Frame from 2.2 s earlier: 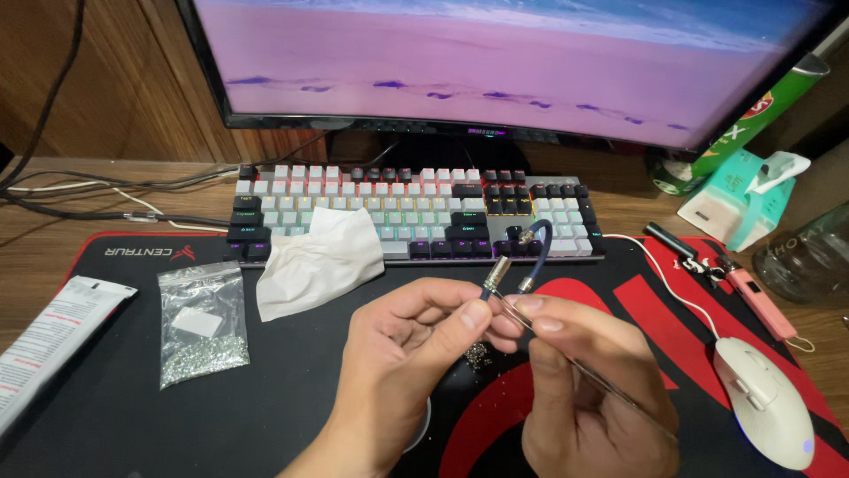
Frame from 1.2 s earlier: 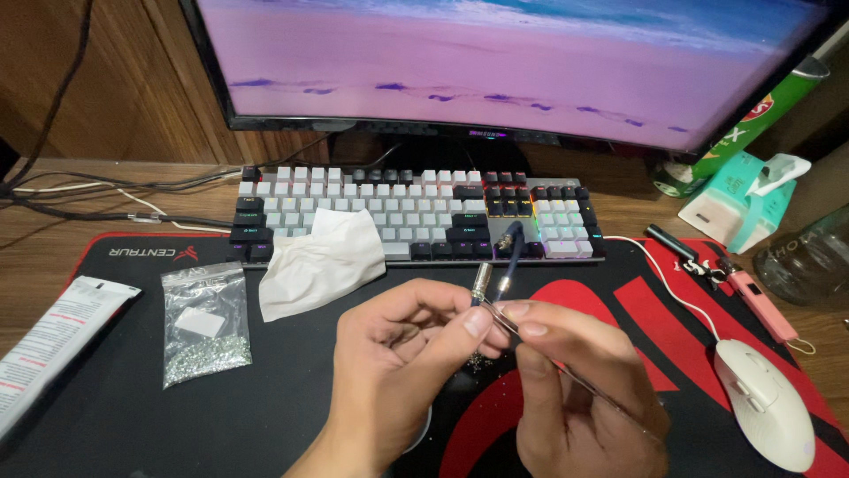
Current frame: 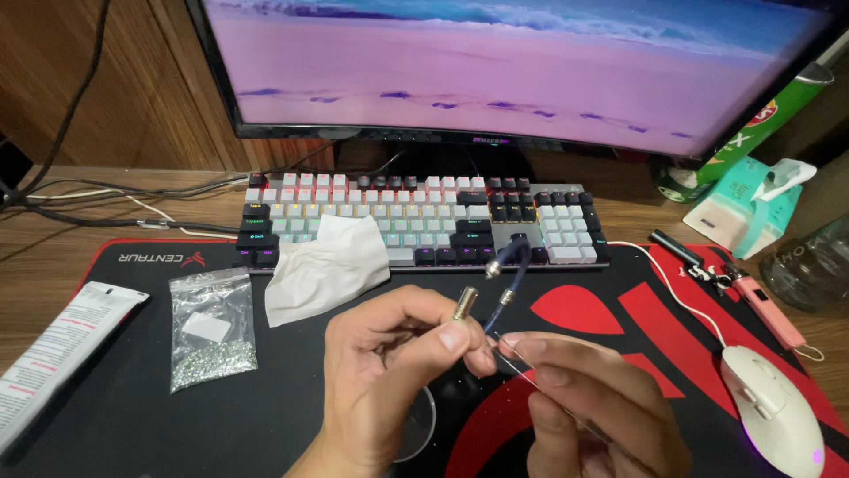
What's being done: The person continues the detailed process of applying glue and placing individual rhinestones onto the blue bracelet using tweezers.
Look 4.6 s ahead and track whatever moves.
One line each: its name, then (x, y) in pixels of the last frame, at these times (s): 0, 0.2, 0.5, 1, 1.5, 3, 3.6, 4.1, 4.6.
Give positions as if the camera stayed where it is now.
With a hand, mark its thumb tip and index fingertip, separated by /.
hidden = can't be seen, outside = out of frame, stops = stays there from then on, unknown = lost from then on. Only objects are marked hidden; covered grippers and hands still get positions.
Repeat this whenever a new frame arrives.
blue cord bracelet with silver clasps: (504, 300) (523, 308) (540, 316) (539, 317) (535, 317) (532, 317) (516, 335) (525, 351) (520, 359)
curved metal tweezers: (564, 406) (572, 410) (581, 416) (587, 422) (589, 416) (584, 419) (739, 346) (599, 321) (600, 340)
left hand: (462, 332)/(477, 349) (478, 338)/(493, 361) (495, 348)/(509, 361) (493, 352)/(510, 363) (493, 351)/(506, 365) (489, 352)/(502, 372) (470, 333)/(477, 364) (496, 342)/(501, 372) (512, 360)/(516, 369)
right hand: (542, 392)/(545, 377) (567, 397)/(563, 382) (573, 404)/(562, 391) (556, 389)/(549, 390) (558, 396)/(553, 383) (558, 394)/(552, 389) (744, 347)/(716, 332) (544, 325)/(527, 305) (533, 339)/(522, 333)

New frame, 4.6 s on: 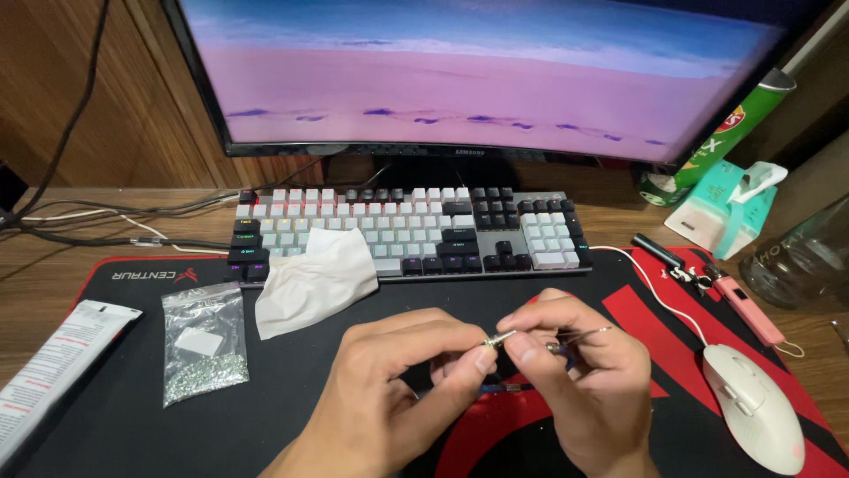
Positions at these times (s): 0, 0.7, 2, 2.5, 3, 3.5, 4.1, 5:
blue cord bracelet with silver clasps: (501, 356) (505, 356) (500, 352) (505, 351) (502, 343) (502, 340) (510, 353) (515, 336)
curved metal tweezers: (578, 336) (578, 339) (584, 355) (592, 365) (593, 349) (590, 341) (592, 350) hidden
left hand: (490, 355)/(495, 365) (495, 358)/(495, 361) (492, 353)/(490, 342) (494, 355)/(494, 340) (504, 356)/(493, 326) (494, 346)/(492, 337) (505, 363)/(495, 339) (505, 361)/(499, 349)
right hand: (515, 338)/(505, 332) (523, 334)/(513, 331) (522, 339)/(515, 336) (526, 343)/(523, 336) (531, 330)/(525, 327) (538, 330)/(526, 320) (544, 352)/(526, 336) (539, 354)/(531, 339)

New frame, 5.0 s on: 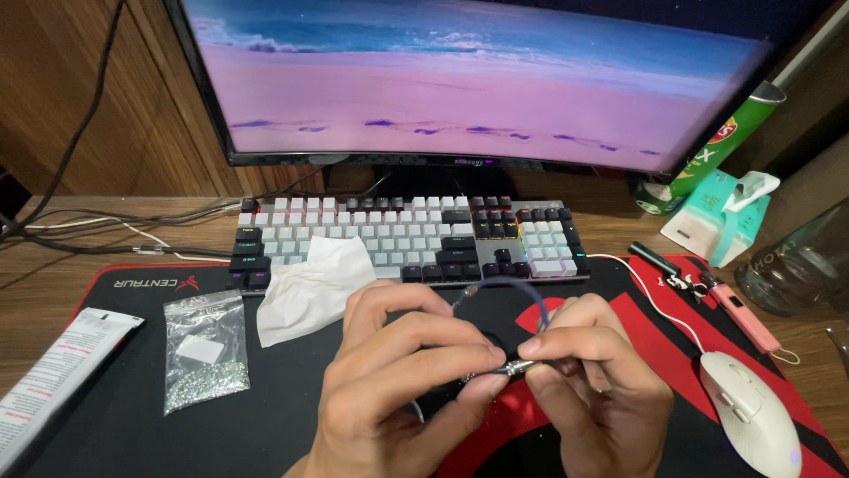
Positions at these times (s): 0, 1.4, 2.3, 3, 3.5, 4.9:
blue cord bracelet with silver clasps: (512, 345) (462, 282) stops
curved metal tweezers: hidden (539, 382) (549, 395) (515, 381) (516, 384) (512, 388)
left hand: (501, 370)/(496, 359) (412, 279)/(413, 264) stops
right hand: (536, 364)/(527, 349) (521, 388)/(507, 373) (524, 398)/(523, 397) (492, 387)/(491, 384) stops

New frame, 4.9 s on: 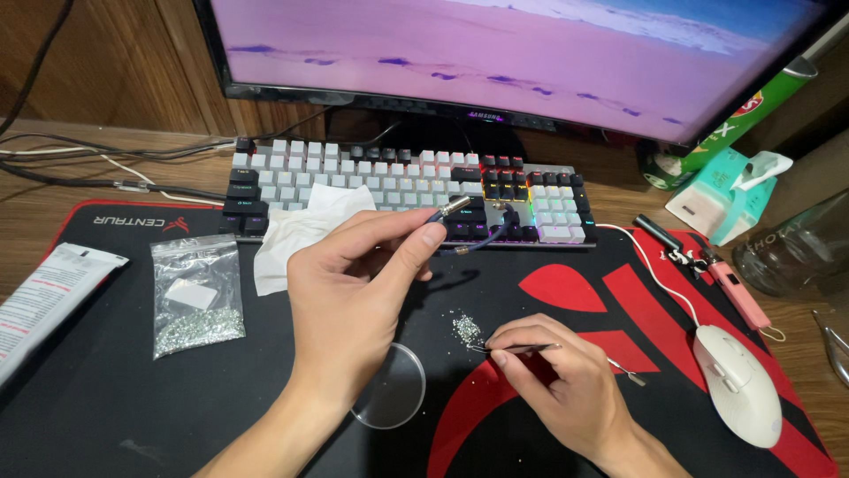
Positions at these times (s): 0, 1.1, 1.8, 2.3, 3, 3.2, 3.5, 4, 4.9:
curved metal tweezers: (517, 348) (518, 350) (521, 349) (530, 348) (531, 350) (530, 350) (536, 354) (529, 350) (529, 351)

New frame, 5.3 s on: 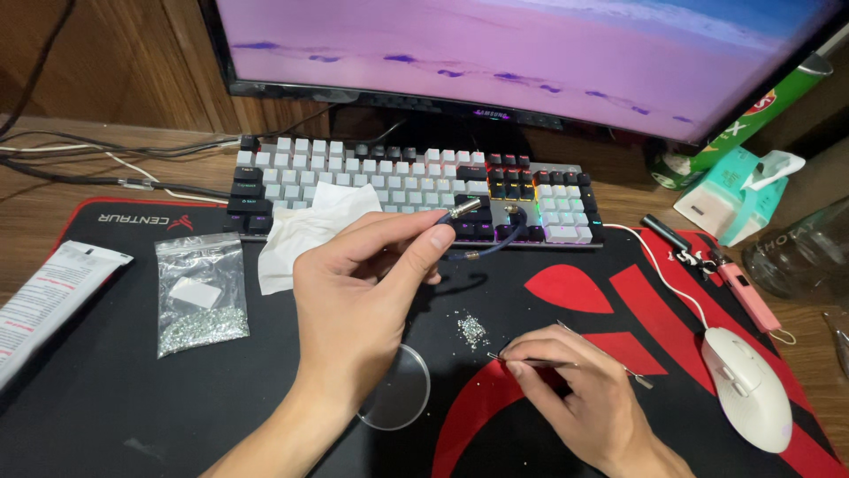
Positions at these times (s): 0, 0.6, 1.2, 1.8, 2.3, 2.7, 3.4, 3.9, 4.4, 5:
blue cord bracelet with silver clasps: (495, 244) (483, 239) (467, 224) stops
curved metal tweezers: (536, 361) (497, 367) (417, 355) (414, 357) (411, 358) (411, 359) (413, 359) (407, 362) (427, 353) (513, 293)
left hand: (444, 234)/(447, 220) (431, 225)/(434, 213) (411, 210)/(413, 196) (415, 210)/(414, 200) (418, 211)/(418, 198) stops
right hand: (515, 363)/(508, 358) (470, 372)/(462, 371) (395, 361)/(391, 364) (391, 365)/(389, 362) (391, 365)/(386, 362) (390, 366)/(386, 362) (391, 365)/(386, 362) (390, 368)/(385, 365) (400, 359)/(397, 360) (516, 292)/(507, 297)

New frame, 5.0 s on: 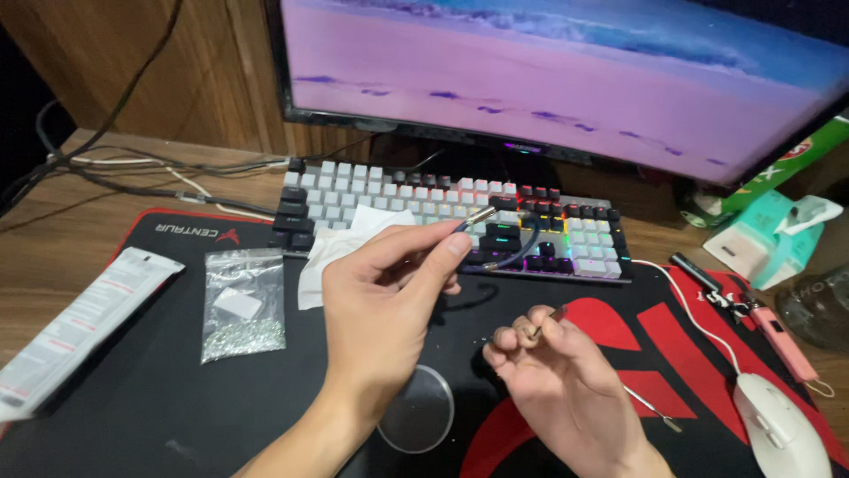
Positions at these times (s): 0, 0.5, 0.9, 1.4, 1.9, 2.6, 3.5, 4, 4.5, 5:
blue cord bracelet with silver clasps: (511, 256) (498, 250) (499, 246) (498, 247) (499, 248) (501, 248) (553, 279) (552, 306) stops
curved metal tweezers: (545, 323) (481, 364) (448, 377) (442, 381) (447, 380) (454, 377) (643, 365) (624, 381) (621, 386) (613, 402)
left hand: (462, 243)/(463, 228) (452, 234)/(453, 221) (451, 229)/(451, 217) (450, 231)/(451, 219) (453, 232)/(453, 220) (452, 233)/(453, 219) (522, 307)/(527, 293) (529, 313)/(536, 305) (532, 315)/(544, 310) (531, 313)/(543, 317)
right hand: (548, 322)/(539, 326) (447, 371)/(438, 378) (424, 380)/(418, 379) (418, 385)/(415, 383) (422, 384)/(419, 382) (427, 380)/(423, 379) (598, 329)/(598, 325) (585, 338)/(584, 340) (582, 347)/(588, 343) (576, 355)/(583, 350)

